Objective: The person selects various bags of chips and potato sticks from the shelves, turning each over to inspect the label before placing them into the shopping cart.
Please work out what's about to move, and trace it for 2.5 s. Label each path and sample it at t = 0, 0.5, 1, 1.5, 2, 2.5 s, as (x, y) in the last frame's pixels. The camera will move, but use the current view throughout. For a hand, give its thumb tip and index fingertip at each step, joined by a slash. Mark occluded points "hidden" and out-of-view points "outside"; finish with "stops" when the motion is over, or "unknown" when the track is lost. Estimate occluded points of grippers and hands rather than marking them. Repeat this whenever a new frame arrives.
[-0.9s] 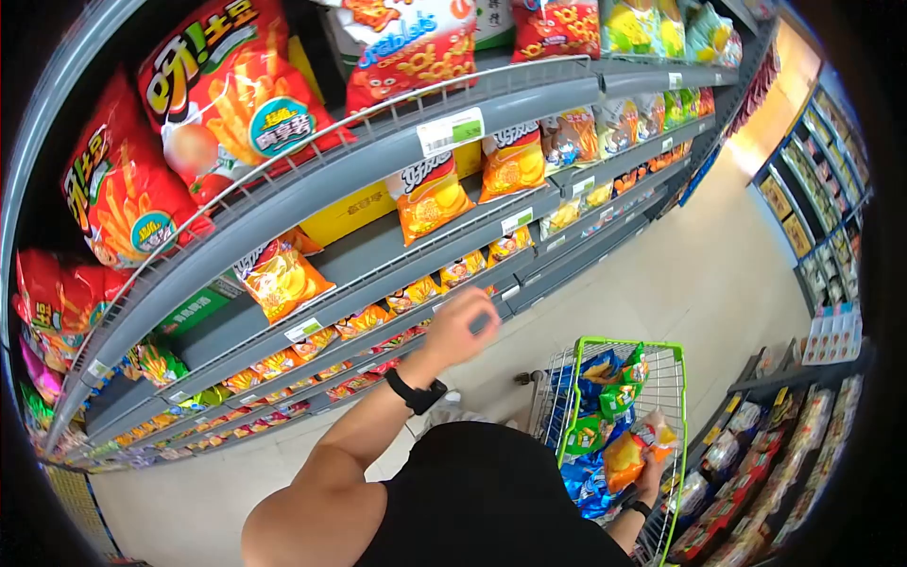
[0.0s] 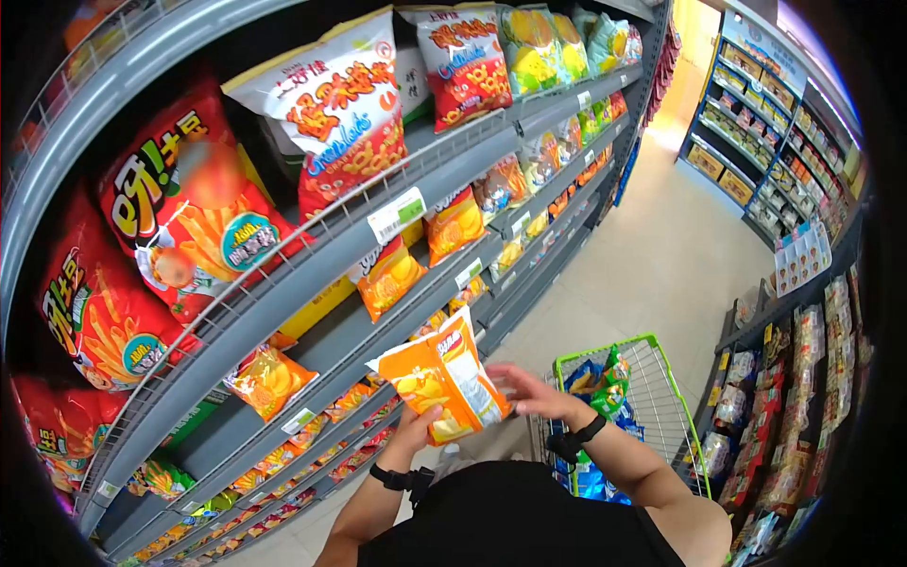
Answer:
orange and white chip bag: (444, 378) (403, 344) (324, 360) (316, 327) (326, 320) (326, 320)
left hand: (440, 408)/(438, 381) (421, 395)/(383, 362) (340, 377)/(309, 362) (309, 330)/(278, 314) (336, 334)/(284, 346) (589, 415)/(596, 395)
right hand: (509, 408)/(489, 371) (438, 390)/(433, 344) (403, 445)/(359, 407) (474, 412)/(458, 383) (531, 407)/(527, 387) (554, 431)/(563, 403)

